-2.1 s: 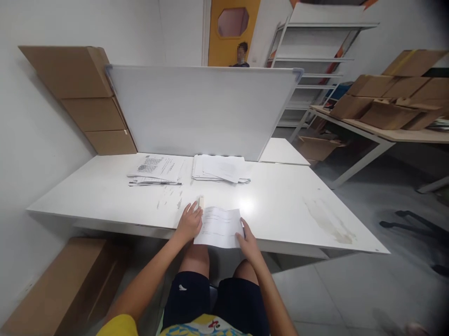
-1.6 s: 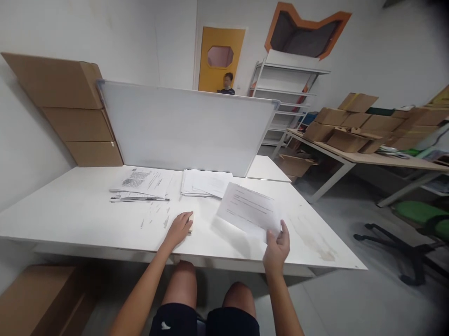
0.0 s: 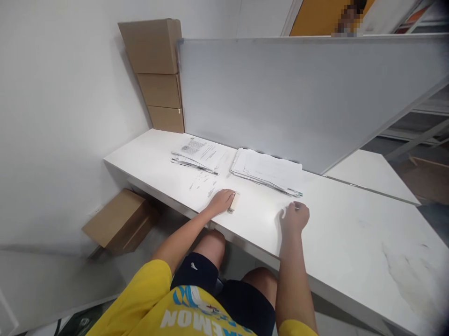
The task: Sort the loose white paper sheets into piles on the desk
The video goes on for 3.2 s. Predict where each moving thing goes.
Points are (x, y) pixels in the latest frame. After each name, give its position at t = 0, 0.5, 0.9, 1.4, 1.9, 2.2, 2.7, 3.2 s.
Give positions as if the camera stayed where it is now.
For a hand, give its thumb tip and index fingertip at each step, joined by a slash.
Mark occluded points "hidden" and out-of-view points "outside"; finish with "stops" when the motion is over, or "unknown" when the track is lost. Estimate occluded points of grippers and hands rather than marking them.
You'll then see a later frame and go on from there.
large white sheets with paragraphs: hidden hidden hidden hidden hidden hidden (213, 193) (205, 222)
small white sheets with dense printed tables: (195, 149) (195, 149) (195, 149) (195, 149) (195, 149) (201, 152) (204, 184) (195, 207)
left hand: (232, 196)/(236, 194) (213, 168)/(209, 161) (212, 167)/(212, 164) (215, 170)/(214, 166) (214, 168)/(214, 169) (216, 171)/(216, 175) (215, 214)/(215, 216) (181, 241)/(190, 238)
right hand: (289, 204)/(290, 201) (299, 222)/(295, 218) (301, 222)/(297, 219) (301, 224)/(297, 222) (300, 220)/(295, 218) (299, 220)/(294, 218) (232, 231)/(223, 227) (229, 239)/(229, 231)

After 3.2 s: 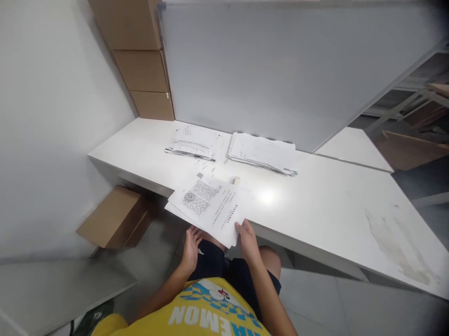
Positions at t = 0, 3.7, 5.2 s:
large white sheets with paragraphs: (209, 209) (269, 236) (279, 242)
small white sheets with dense printed tables: (201, 195) (155, 162) (155, 162)
left hand: (186, 230)/(194, 226) (237, 233)/(239, 234) (245, 217)/(240, 221)

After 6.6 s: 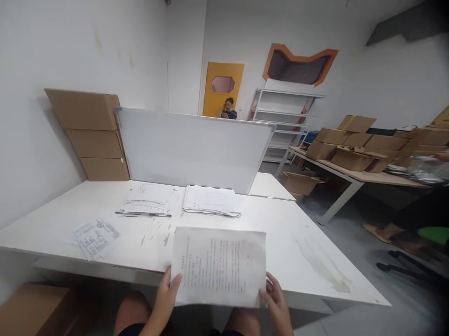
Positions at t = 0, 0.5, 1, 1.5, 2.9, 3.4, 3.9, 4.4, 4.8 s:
large white sheets with paragraphs: (219, 267) (212, 291) (232, 290) (234, 282) (216, 204) stops
left hand: (182, 275)/(179, 266) (169, 278)/(167, 261) (186, 267)/(187, 251) (189, 263)/(194, 247) (190, 264)/(199, 256) (190, 264)/(197, 257) (189, 262)/(197, 255) (183, 265)/(191, 257) (108, 258)/(98, 245)
right hand: (262, 287)/(263, 275) (253, 295)/(255, 273) (281, 310)/(282, 300) (280, 311)/(281, 302) (238, 210)/(237, 205) (238, 209)/(236, 206) (222, 215)/(221, 218) (224, 230)/(223, 226) (229, 284)/(231, 265)

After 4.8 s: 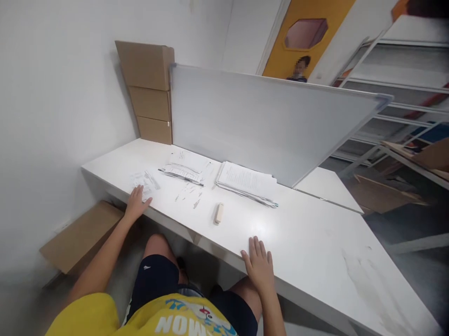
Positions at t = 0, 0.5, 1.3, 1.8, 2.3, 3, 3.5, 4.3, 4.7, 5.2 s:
small white sheets with dense printed tables: (145, 183) (147, 176) (205, 224) (230, 242) (235, 250) (223, 256) (221, 234) (241, 246) (243, 243) (272, 226)
small white sheets with sparse text: hidden hidden hidden (207, 236) (210, 258) (173, 212) (151, 185) stops
left hand: (149, 199)/(143, 187) (155, 184)/(155, 185) (208, 250)/(213, 251) (196, 244)/(196, 244) (201, 244)/(199, 245) unknown
right hand: (244, 254)/(250, 240) (244, 247)/(250, 236) (220, 254)/(213, 242) (243, 263)/(244, 254) (252, 269)/(247, 262) (240, 266)/(240, 261) (239, 240)/(238, 236) (256, 248)/(255, 254) (259, 246)/(257, 251) (293, 237)/(291, 238)

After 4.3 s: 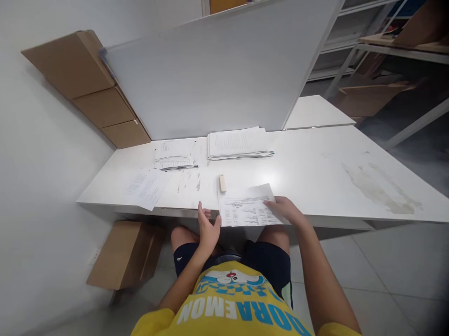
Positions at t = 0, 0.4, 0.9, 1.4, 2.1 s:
small white sheets with dense printed tables: (248, 207) (249, 203) (270, 177) (239, 144) (235, 151)
left hand: (217, 215)/(201, 201) (226, 194)/(227, 181) (233, 194)/(234, 179) (230, 197)/(233, 185) (203, 192)/(194, 181)
right hand: (265, 201)/(265, 206) (266, 199)/(266, 204) (293, 177)/(292, 178) (249, 140)/(249, 138) (255, 211)/(255, 199)

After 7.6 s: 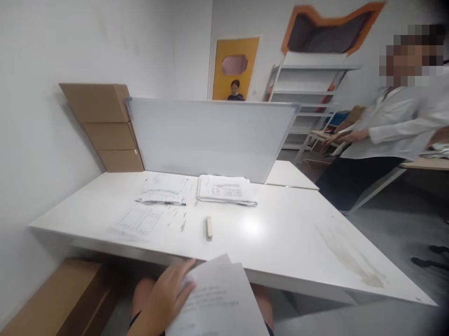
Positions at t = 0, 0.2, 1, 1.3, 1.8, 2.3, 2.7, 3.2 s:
small white sheets with sparse text: (216, 303) (205, 304) (229, 254) (232, 254) (233, 274) (226, 260) (237, 263) (243, 261)
left hand: (190, 282)/(193, 263) (196, 281)/(204, 273) (202, 242)/(201, 234) (201, 259)/(202, 260) (196, 267)/(201, 264) (194, 256)/(190, 235) (209, 258)/(212, 243) (216, 253)/(216, 236)

